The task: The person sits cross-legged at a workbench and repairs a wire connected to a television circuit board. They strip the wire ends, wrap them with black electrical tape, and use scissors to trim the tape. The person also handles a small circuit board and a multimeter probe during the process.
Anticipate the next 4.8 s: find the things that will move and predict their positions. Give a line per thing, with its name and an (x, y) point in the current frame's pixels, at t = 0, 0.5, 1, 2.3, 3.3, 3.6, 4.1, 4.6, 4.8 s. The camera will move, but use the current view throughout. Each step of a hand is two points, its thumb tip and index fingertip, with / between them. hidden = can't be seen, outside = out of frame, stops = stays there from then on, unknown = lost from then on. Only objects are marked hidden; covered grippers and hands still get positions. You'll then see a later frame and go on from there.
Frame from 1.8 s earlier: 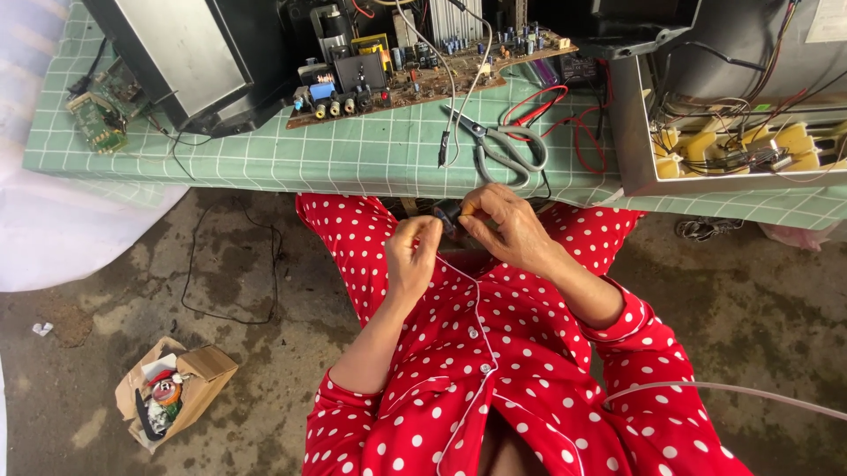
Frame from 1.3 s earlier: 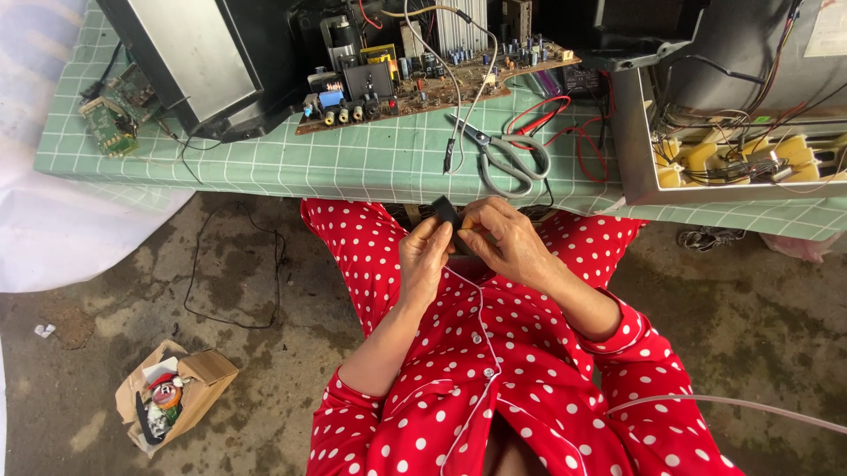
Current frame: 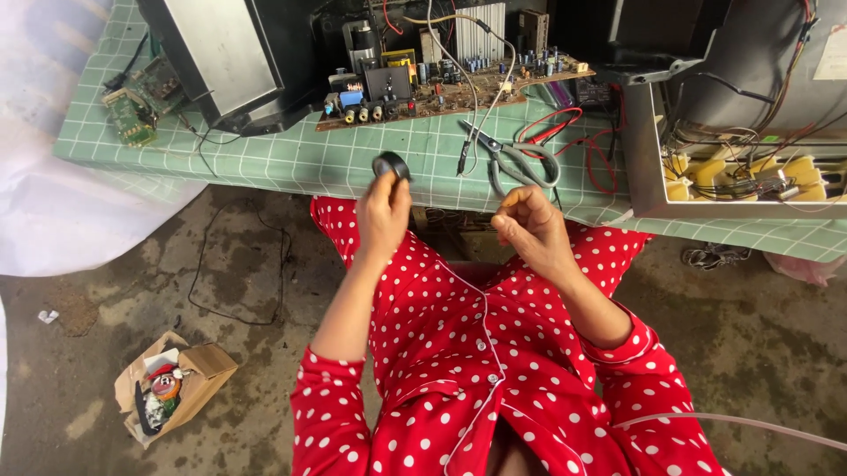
black electrical tape roll: (392, 167) (378, 133) stops
gray wire with black taped splice: (463, 160) (463, 160) (462, 156) (470, 164) (467, 190) (465, 197) (479, 207) (488, 207) (489, 200)
left hand: (405, 178)/(402, 175) (382, 145)/(373, 138) (445, 166)/(454, 160) (461, 178)/(466, 177) (448, 190)/(462, 197) (465, 207)/(470, 208) (479, 218)/(482, 212) (478, 193)/(476, 190) (470, 190)/(468, 192)
right hand: (495, 218)/(504, 207) (499, 209)/(500, 213) (480, 169)/(475, 158) (474, 178)/(477, 184) (474, 202)/(474, 202) (474, 222)/(475, 211) (494, 209)/(490, 201) (512, 202)/(507, 206) (515, 199)/(510, 201)

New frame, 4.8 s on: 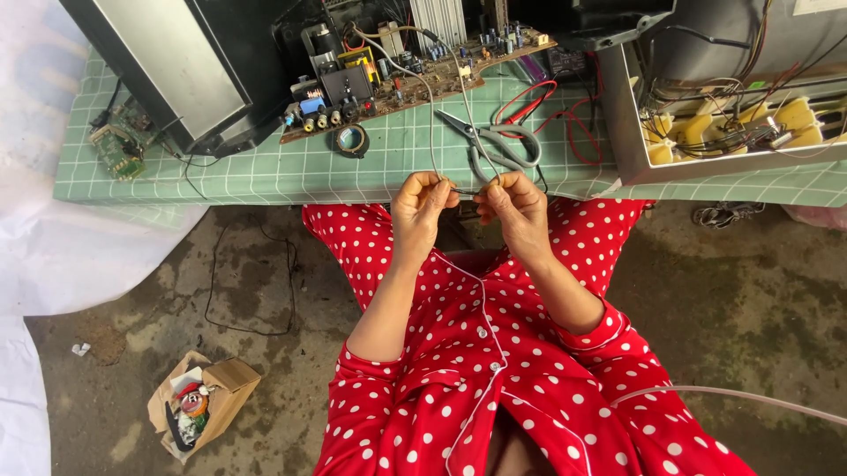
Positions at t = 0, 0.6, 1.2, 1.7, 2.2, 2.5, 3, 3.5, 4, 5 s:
gray wire with black taped splice: (463, 192) (465, 191) (467, 197) (469, 197) (473, 192) (471, 187) (472, 185) (426, 171) (433, 157) (436, 125)
left hand: (445, 184)/(444, 186) (446, 191)/(448, 191) (458, 194)/(462, 182) (458, 189)/(461, 185) (468, 189)/(470, 187) (471, 189)/(472, 195) (469, 190)/(470, 194) (435, 174)/(443, 171) (451, 174)/(452, 155) (438, 153)/(438, 140)
right hand: (494, 187)/(490, 190) (492, 187)/(486, 186) (484, 195)/(480, 196) (488, 191)/(478, 191) (482, 191)/(478, 191) (480, 190)/(475, 193) (474, 191)/(469, 197) (457, 194)/(454, 192) (492, 181)/(487, 184) (517, 123)/(514, 126)

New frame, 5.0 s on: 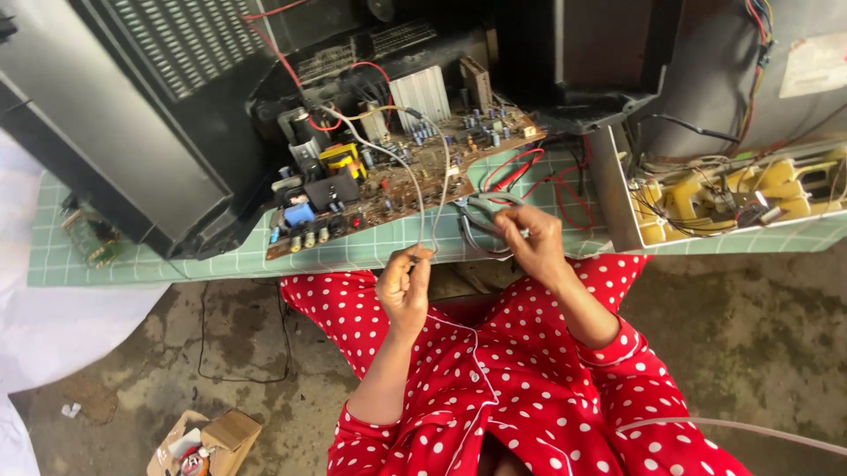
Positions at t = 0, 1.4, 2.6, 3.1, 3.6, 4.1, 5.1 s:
gray wire with black taped splice: (422, 251) (409, 268) stops
left hand: (425, 261)/(424, 249) (331, 316)/(334, 305) (152, 184)/(157, 170) (180, 198)/(184, 188) (177, 235)/(181, 227) (172, 184)/(174, 184) (294, 332)/(274, 329)
right hand: (500, 218)/(497, 220) (512, 199)/(514, 185) (506, 204)/(509, 190) (505, 203)/(508, 186) (505, 200)/(507, 186) (505, 197)/(508, 185) (487, 244)/(485, 240)

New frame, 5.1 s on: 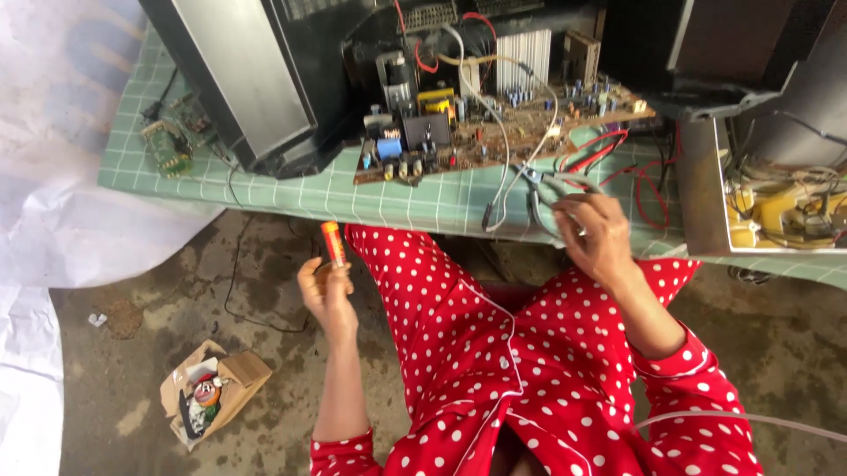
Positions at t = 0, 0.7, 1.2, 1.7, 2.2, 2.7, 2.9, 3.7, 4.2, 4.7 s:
gray wire with black taped splice: (488, 217) (488, 217) (488, 217) (482, 227) (523, 227) (542, 226) (541, 222) (519, 237) (514, 243) (516, 247)
orange lighter: (335, 246) (507, 272) (514, 277) (553, 246) (551, 239) (593, 235) (587, 214) (552, 241) (539, 248) (539, 261)
left hand: (341, 266)/(322, 260) (504, 301)/(485, 279) (509, 295)/(489, 275) (494, 241)/(497, 228) (535, 246)/(521, 238) (526, 226)/(514, 219) (521, 234)/(527, 224) (506, 245)/(502, 242) (497, 250)/(491, 250) (492, 253)/(491, 251)
right hand: (555, 213)/(555, 208) (502, 299)/(492, 290) (511, 290)/(498, 283) (552, 254)/(536, 235) (527, 242)/(530, 232) (571, 225)/(581, 209) (566, 200)/(576, 196) (548, 250)/(532, 235) (523, 258)/(526, 249) (518, 270)/(532, 261)

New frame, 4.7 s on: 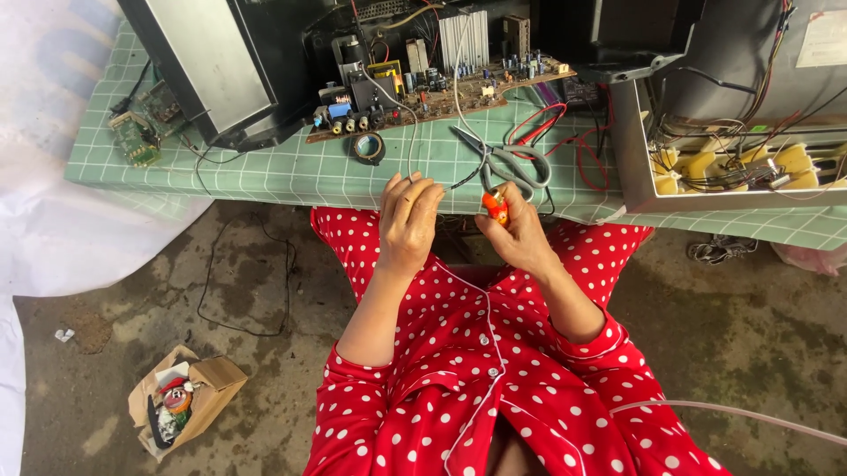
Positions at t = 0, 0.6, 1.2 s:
right hand: (476, 218)/(488, 208) (472, 208)/(466, 192) (491, 177)/(482, 220)

